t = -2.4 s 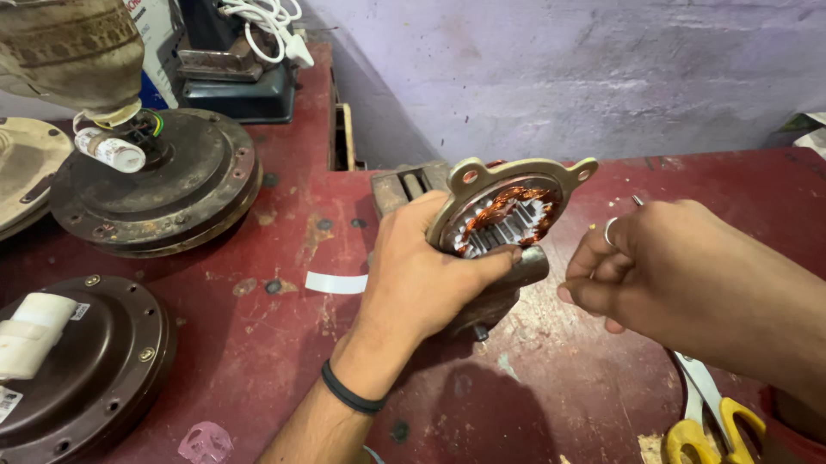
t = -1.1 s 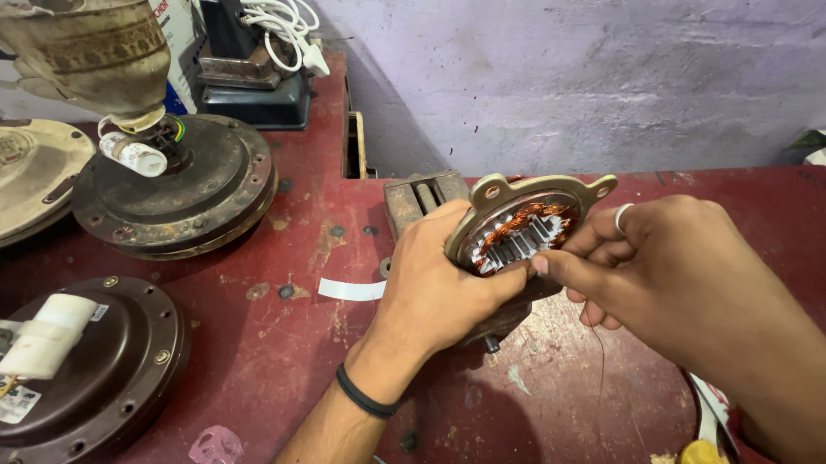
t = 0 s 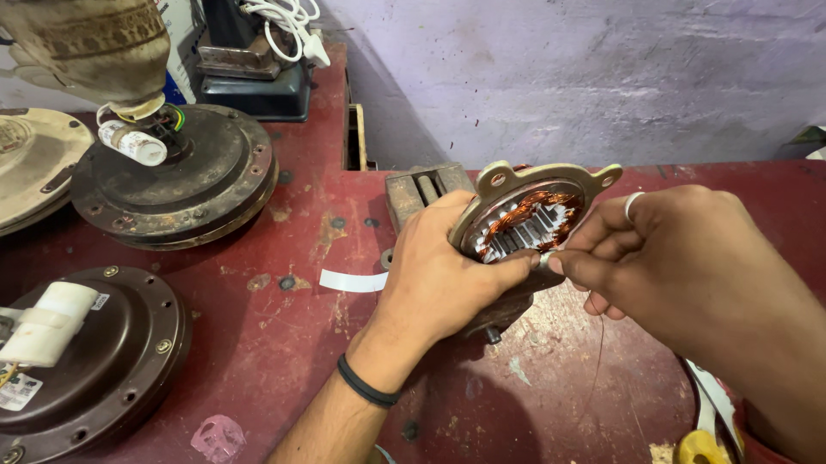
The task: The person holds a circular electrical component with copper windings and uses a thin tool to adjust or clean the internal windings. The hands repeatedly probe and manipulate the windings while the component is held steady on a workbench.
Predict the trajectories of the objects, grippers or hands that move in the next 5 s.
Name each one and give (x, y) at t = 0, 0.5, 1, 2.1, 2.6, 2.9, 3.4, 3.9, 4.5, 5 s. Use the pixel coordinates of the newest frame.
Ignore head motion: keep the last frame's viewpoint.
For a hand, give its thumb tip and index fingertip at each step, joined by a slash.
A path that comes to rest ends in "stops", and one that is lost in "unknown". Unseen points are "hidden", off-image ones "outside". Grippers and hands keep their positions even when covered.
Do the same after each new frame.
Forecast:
thin copper wire strand: (601, 335) hidden hidden (534, 282) (649, 390) (622, 409) (613, 410) (607, 417) (592, 420) (581, 414)
left hand: (529, 260)/(515, 225) (525, 263)/(510, 223) (525, 261)/(512, 222) (541, 256)/(515, 209) (514, 243)/(508, 218) (528, 254)/(514, 213) (514, 247)/(510, 185) (510, 256)/(510, 222) (507, 264)/(515, 230) (493, 271)/(517, 227)
right hand: (570, 265)/(577, 269) (619, 297)/(621, 308) outside/(717, 462) (570, 327)/(586, 336) (564, 246)/(560, 228) (546, 239)/(552, 223) (558, 260)/(555, 239) (550, 247)/(552, 228) (532, 271)/(535, 249) (535, 268)/(543, 252)

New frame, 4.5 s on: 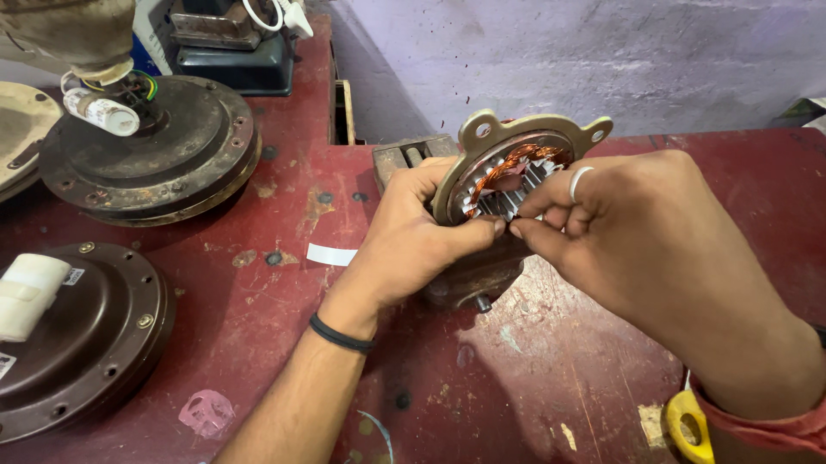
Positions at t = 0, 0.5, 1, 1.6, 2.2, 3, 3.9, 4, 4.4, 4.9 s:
thin copper wire strand: (581, 374) (571, 370) (568, 367) (573, 367) (573, 315) hidden hidden hidden hidden hidden
left hand: (495, 227)/(504, 192) (482, 233)/(505, 188) (472, 240)/(499, 198) (476, 232)/(493, 203) (513, 225)/(498, 200) (510, 226)/(491, 199) (508, 223)/(496, 187) (508, 223)/(495, 190) (504, 227)/(487, 190) (514, 223)/(495, 196)
right hand: (521, 231)/(524, 208) (524, 228)/(532, 213) (519, 232)/(527, 201) (522, 228)/(522, 203) (554, 236)/(562, 235) (573, 231)/(579, 235) (528, 231)/(527, 140) (527, 230)/(524, 141) (527, 225)/(515, 145) (526, 222)/(529, 147)

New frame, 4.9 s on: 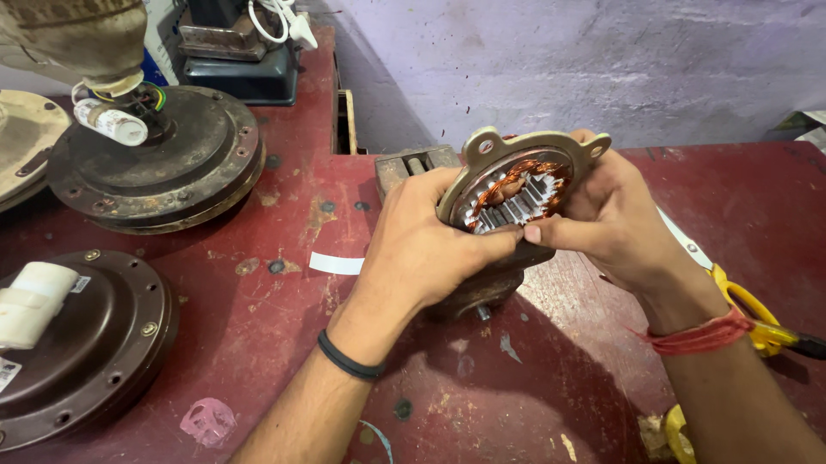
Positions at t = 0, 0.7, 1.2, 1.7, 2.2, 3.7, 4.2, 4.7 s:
left hand: (517, 234)/(498, 207) (515, 234)/(499, 201) (515, 233)/(502, 189) (522, 233)/(504, 193) (520, 235)/(502, 202) (521, 235)/(490, 207) (524, 230)/(511, 164) (517, 222)/(511, 190)
right hand: (528, 232)/(532, 159) (538, 230)/(546, 159) (536, 227)/(557, 164) (533, 231)/(550, 169) (538, 240)/(552, 151) (530, 230)/(548, 161) (554, 259)/(573, 229) (605, 314)/(610, 301)

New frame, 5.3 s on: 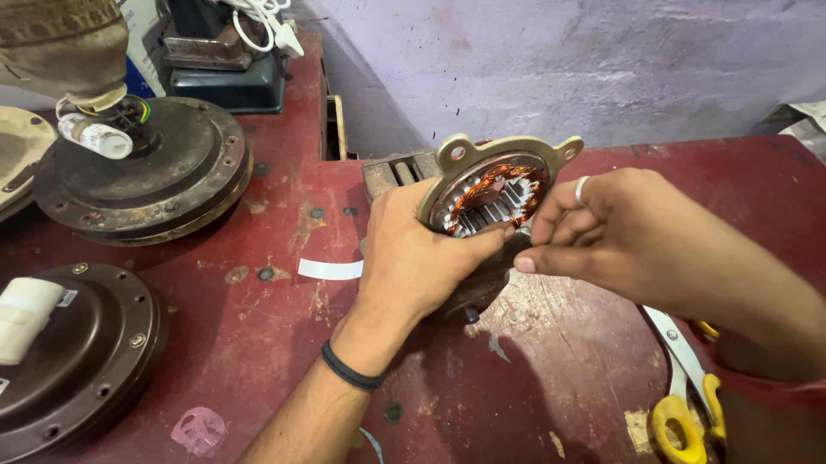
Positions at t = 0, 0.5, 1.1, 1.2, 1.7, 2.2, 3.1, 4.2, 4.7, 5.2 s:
thin copper wire strand: hidden hidden hidden hidden hidden hidden hidden (571, 311) (584, 323) (545, 382)
left hand: (500, 229)/(491, 195) (519, 227)/(486, 173) (514, 227)/(494, 169) (512, 226)/(495, 176) (480, 224)/(478, 192) (483, 224)/(477, 195) (476, 222)/(482, 203) (495, 239)/(485, 193) stops
right hand: (535, 265)/(549, 253) (565, 283)/(561, 304) (559, 252)/(546, 234) (556, 233)/(545, 217) (511, 209)/(518, 193) (513, 229)/(515, 207) (520, 233)/(523, 220) (558, 246)/(555, 242) (569, 266)/(568, 261) (544, 244)/(562, 170)

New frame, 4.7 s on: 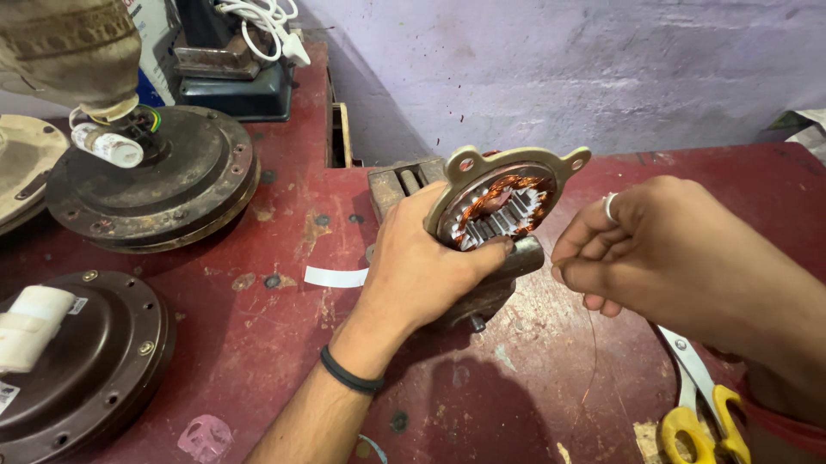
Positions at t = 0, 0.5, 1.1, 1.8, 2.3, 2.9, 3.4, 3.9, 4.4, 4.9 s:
thin copper wire strand: (592, 333) (554, 392) (549, 401) (558, 381) hidden hidden hidden hidden (605, 372) (594, 373)
left hand: (501, 247)/(494, 202) (502, 245)/(494, 204) (502, 241)/(490, 204) (506, 245)/(490, 203) (510, 245)/(493, 200) (504, 243)/(490, 207) (500, 240)/(491, 171) (507, 240)/(492, 178) (508, 239)/(495, 198) (527, 232)/(496, 172)
right hand: (577, 275)/(575, 270) (552, 253)/(569, 178) (524, 246)/(515, 156) (525, 244)/(541, 168) (541, 245)/(549, 198) (577, 308)/(569, 309) (571, 343)/(583, 319) (557, 283)/(557, 273) (600, 327)/(596, 334) (562, 338)/(578, 331)

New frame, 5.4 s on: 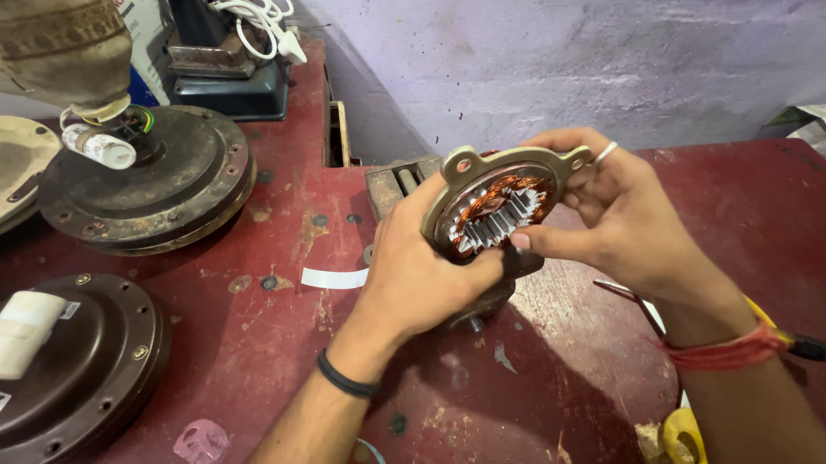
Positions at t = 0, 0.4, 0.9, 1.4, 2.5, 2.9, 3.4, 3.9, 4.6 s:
thin copper wire strand: (585, 377) (574, 378) (574, 376) (552, 219) hidden hidden hidden (566, 366) (569, 375)
left hand: (501, 249)/(489, 169) (500, 244)/(494, 177) (508, 247)/(493, 199) (518, 246)/(496, 205) (515, 238)/(499, 178) (506, 238)/(493, 194) (508, 245)/(498, 185) (504, 243)/(490, 172) (506, 245)/(494, 195)
right hand: (523, 242)/(525, 156) (522, 244)/(525, 164) (519, 242)/(537, 172) (558, 288)/(566, 271) (565, 297)/(559, 296) (546, 271)/(561, 274) (522, 232)/(544, 148) (523, 243)/(536, 166) (520, 246)/(531, 178)

